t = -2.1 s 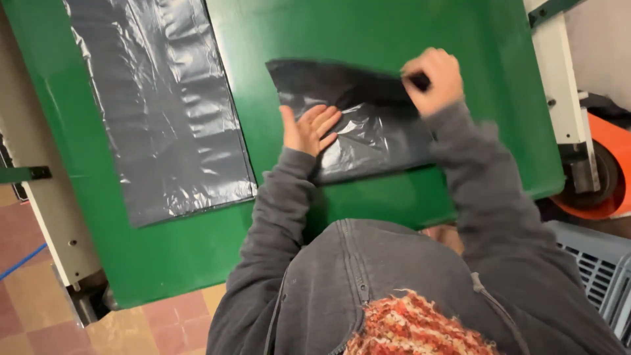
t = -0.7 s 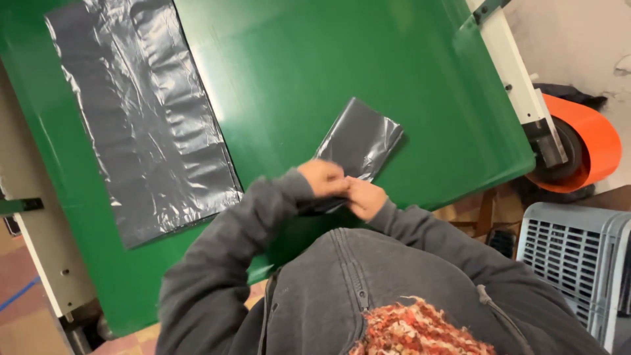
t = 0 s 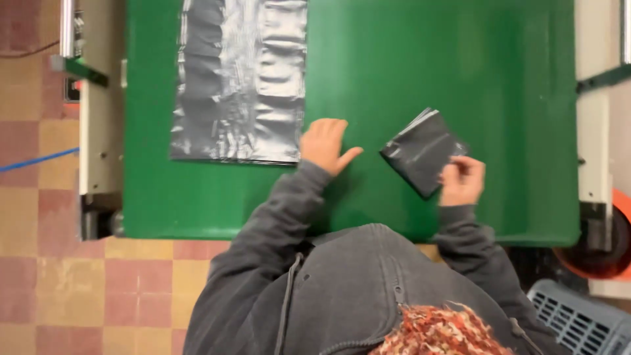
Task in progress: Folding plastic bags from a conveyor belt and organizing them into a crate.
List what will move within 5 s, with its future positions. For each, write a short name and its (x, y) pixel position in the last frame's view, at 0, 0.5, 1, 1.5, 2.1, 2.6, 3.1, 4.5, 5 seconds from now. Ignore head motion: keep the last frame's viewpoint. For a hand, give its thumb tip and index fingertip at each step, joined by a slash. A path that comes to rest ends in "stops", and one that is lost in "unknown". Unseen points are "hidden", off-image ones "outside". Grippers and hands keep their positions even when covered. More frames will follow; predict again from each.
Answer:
dark grey plastic bag: (424, 153) (414, 143) (414, 143) (414, 143) (414, 143) (414, 143) (414, 143) (396, 172) (471, 229)
dark grey plastic bag: (242, 79) (240, 48) (258, 99) (275, 100) (270, 98) (260, 118) (289, 146) (393, 162) (442, 215)
left hand: (359, 150)/(343, 122) (269, 142)/(259, 121) (192, 198)/(191, 188) (202, 38)/(194, 31) (193, 59)/(232, 74) (203, 139)/(173, 109) (252, 148)/(257, 152) (390, 148)/(378, 136) (485, 219)/(504, 203)
right hand: (450, 166)/(453, 165) (273, 125)/(273, 103) (320, 195)/(316, 186) (306, 36)/(311, 30) (289, 50)/(280, 39) (300, 136)/(293, 128) (281, 182)/(280, 181) (409, 164)/(447, 148) (489, 245)/(504, 230)

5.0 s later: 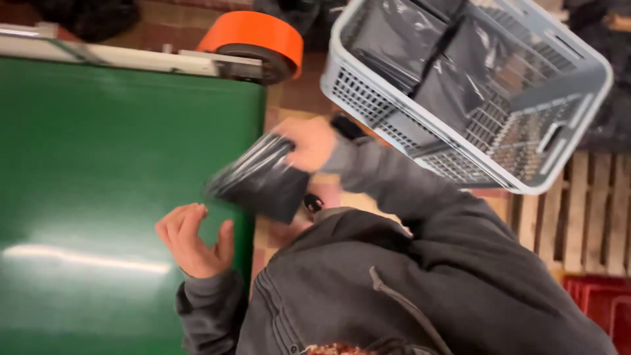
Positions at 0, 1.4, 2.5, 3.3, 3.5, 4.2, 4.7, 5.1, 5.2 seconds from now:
dark grey plastic bag: hidden (101, 185) (106, 294) (119, 203) (102, 205) (118, 235) (175, 165) (172, 162) (147, 208)
left hand: (227, 215)/(202, 206) (252, 239)/(230, 234) (203, 345)/(198, 336) (34, 260)/(20, 270) (101, 233)/(98, 228) (163, 267)/(130, 276) (144, 184)/(172, 185) (141, 174)/(133, 182) (133, 205)/(117, 214)
right hand: (286, 162)/(274, 137) (391, 68)/(388, 35) (243, 165)/(232, 155) (76, 137)/(45, 116) (65, 144)/(43, 134) (175, 169)/(153, 175) (231, 153)/(237, 151) (214, 126)/(216, 121) (212, 124)/(207, 107)

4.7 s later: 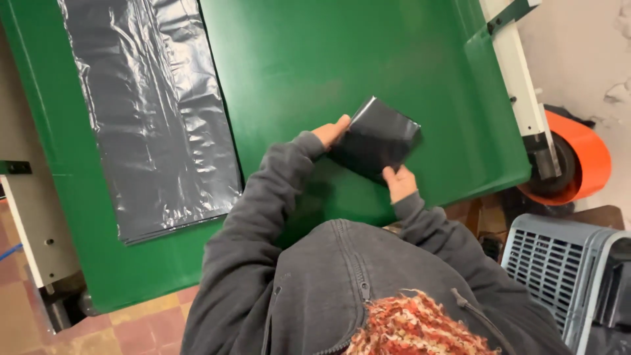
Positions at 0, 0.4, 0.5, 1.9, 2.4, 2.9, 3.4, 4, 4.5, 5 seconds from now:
dark grey plastic bag: (377, 140) (387, 139) (370, 146) (331, 118) stops
dark grey plastic bag: (151, 113) (151, 113) (151, 113) (190, 108) (218, 107) (203, 100) (203, 132) (199, 172) (254, 171) (322, 173)
left hand: (350, 124)/(354, 143) (369, 122)/(352, 117) (351, 130)/(331, 118) (74, 119)/(76, 111) (101, 70)/(91, 71) (99, 78)/(151, 83) (64, 119)/(133, 111) (133, 224)/(130, 216) (188, 172)/(206, 187) (284, 185)/(274, 176)
right hand: (387, 172)/(386, 174) (410, 151)/(412, 151) (424, 153)/(435, 144) (226, 85)/(228, 77) (194, 45)/(191, 17) (192, 44)/(181, 19) (203, 107)/(195, 105) (211, 211)/(194, 202) (249, 221)/(247, 215) (341, 184)/(351, 174)

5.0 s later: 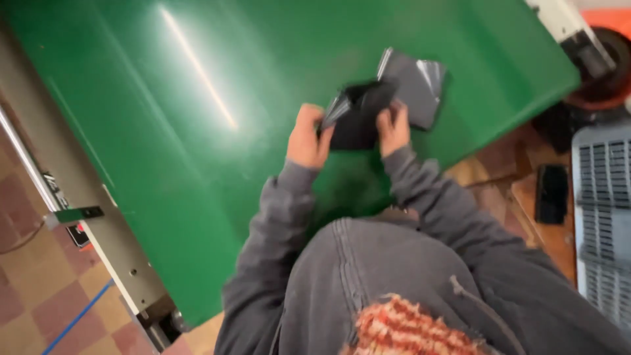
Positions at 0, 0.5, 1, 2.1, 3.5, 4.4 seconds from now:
dark grey plastic bag: (416, 87) (410, 81) (457, 101) hidden hidden hidden
dark grey plastic bag: (358, 115) (417, 69) (483, 86) hidden hidden hidden
dark grey plastic bag: hidden hidden hidden outside (360, 15) (336, 6)
left hand: (330, 121)/(319, 115) (403, 61)/(379, 59) (479, 74)/(498, 52) (402, 110)/(392, 126) (355, 116)/(353, 107) (315, 6)/(307, 6)
right hand: (383, 114)/(389, 102) (434, 74)/(464, 44) (514, 101)/(513, 71) (610, 69)/(620, 56) (498, 7)/(478, 15) outside

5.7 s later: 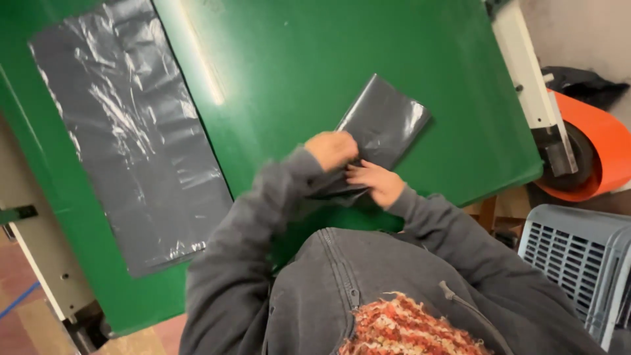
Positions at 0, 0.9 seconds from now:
dark grey plastic bag: (373, 136) (350, 158)
left hand: (352, 156)/(349, 154) (232, 248)/(195, 220)
right hand: (365, 190)/(345, 179) (263, 208)/(251, 193)

